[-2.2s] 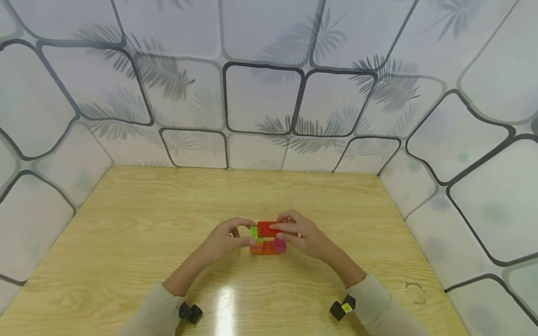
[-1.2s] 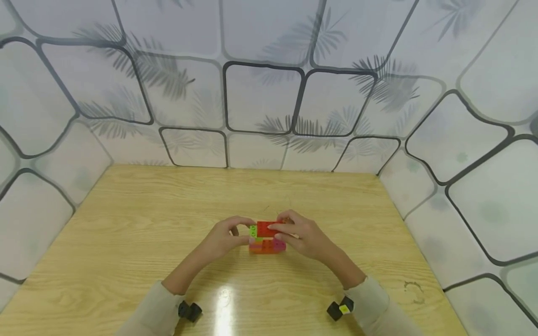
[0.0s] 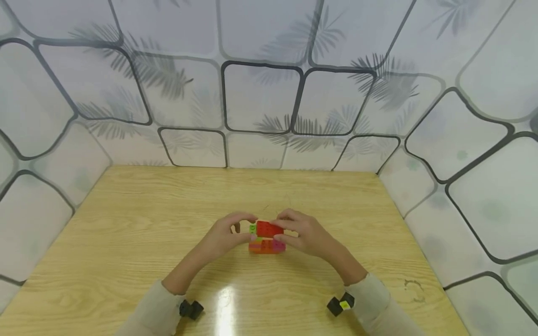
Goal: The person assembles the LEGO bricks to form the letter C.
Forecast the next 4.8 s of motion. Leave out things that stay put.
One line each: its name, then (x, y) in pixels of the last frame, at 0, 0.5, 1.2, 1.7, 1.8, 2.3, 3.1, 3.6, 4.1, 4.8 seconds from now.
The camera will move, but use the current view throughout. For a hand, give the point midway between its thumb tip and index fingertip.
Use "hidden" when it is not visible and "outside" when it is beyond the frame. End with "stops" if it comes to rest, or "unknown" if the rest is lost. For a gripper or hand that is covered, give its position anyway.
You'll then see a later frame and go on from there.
small brown LEGO brick: hidden hidden hidden (282, 221) (282, 221) (282, 221) (286, 221) (289, 227) (287, 235) (285, 234)
right hand: (273, 232) (273, 232) (272, 232) (282, 219) (286, 213) (285, 217) (286, 221) (287, 229) (284, 238) (283, 238)

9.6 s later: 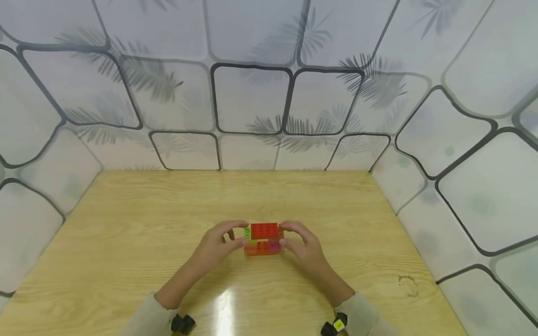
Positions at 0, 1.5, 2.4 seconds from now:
long red LEGO brick: (264, 231) (261, 212) (259, 211)
small brown LEGO brick: (280, 232) (273, 220) (271, 217)
left hand: (250, 233) (246, 221) (245, 217)
right hand: (281, 234) (276, 219) (273, 217)

